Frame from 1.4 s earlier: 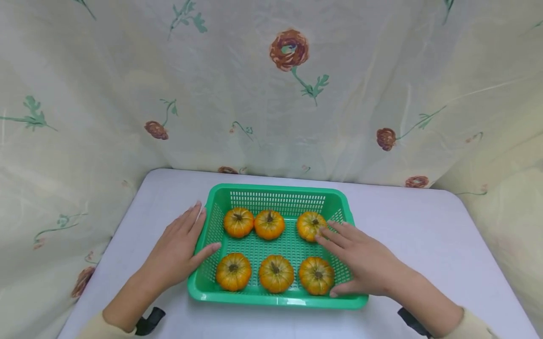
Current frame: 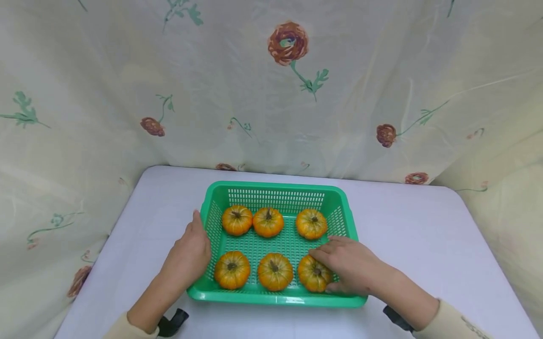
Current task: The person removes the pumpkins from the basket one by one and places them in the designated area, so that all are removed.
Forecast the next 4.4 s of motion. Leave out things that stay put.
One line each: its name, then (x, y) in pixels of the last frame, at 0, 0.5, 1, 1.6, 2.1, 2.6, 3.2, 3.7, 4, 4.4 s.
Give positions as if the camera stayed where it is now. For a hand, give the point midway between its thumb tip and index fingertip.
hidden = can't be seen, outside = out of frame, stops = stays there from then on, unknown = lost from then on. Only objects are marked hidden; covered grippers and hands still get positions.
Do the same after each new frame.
small orange pumpkin: (315, 273) (312, 272) (309, 273) (309, 272) (308, 270) (309, 268) (315, 259) (328, 249) (337, 241) (349, 237)
left hand: (211, 219) (216, 229) stops
right hand: (320, 265) (318, 265) (315, 265) (313, 264) (313, 263) (314, 260) (320, 251) (332, 243) (341, 235) (352, 233)

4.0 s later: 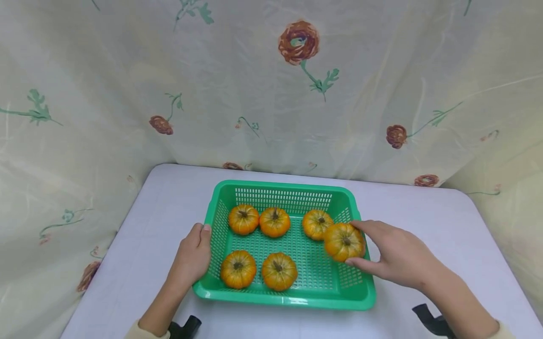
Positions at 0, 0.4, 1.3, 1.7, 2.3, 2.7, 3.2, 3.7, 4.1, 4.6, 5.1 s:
small orange pumpkin: (344, 243) (354, 241) (387, 226) (388, 226) (379, 229) stops
right hand: (349, 237) (359, 235) (388, 225) (385, 225) (379, 228) (379, 231) (380, 231) (379, 232) (382, 230) (381, 226) (371, 220)

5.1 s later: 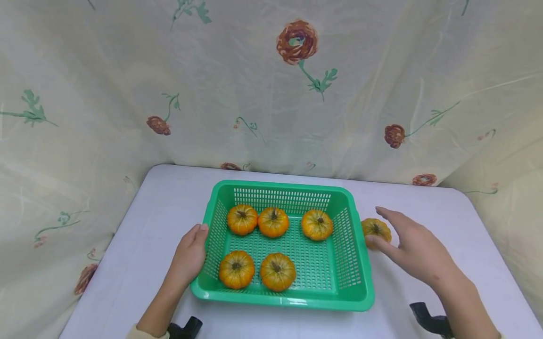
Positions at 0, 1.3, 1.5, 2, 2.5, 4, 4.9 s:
right hand: (369, 220) (323, 223) (322, 222) (321, 222) (321, 223) stops

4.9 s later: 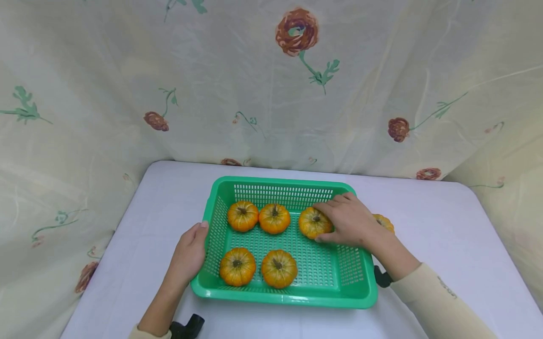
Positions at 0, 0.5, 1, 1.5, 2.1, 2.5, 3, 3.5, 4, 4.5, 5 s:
small orange pumpkin: (315, 223) (314, 223) (312, 219) (313, 215) (318, 222) (324, 225) (339, 223) (367, 216) (388, 217) (407, 217) (414, 223)
right hand: (318, 219) (317, 219) (316, 216) (317, 212) (323, 218) (326, 221) (340, 219) (368, 214) (388, 214) (403, 214) (412, 220)

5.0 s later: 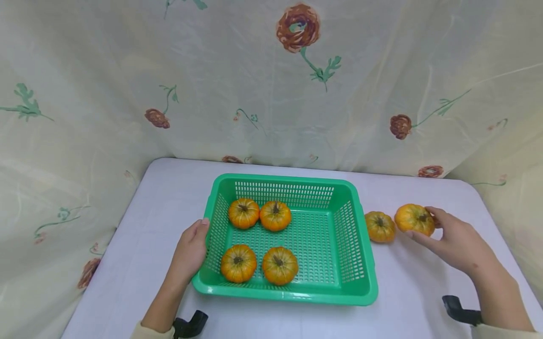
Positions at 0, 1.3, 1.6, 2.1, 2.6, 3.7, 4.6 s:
small orange pumpkin: (415, 221) (413, 229) (410, 231) stops
right hand: (413, 218) (412, 227) (409, 228) (409, 227) (408, 229) (381, 230) (339, 239)

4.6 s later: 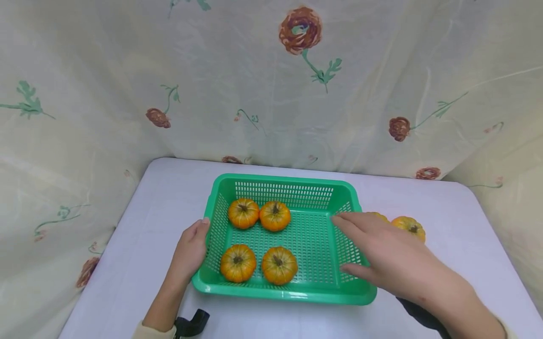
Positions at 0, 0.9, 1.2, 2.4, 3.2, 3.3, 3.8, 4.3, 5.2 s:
small orange pumpkin: (279, 266) (279, 266) (279, 266) (279, 266) (279, 265) (279, 265) (280, 264) (280, 259) (279, 254)
right hand: (339, 239) (294, 240) (289, 244) (289, 253) (290, 254) (290, 254) (290, 253) (291, 249) (289, 245)

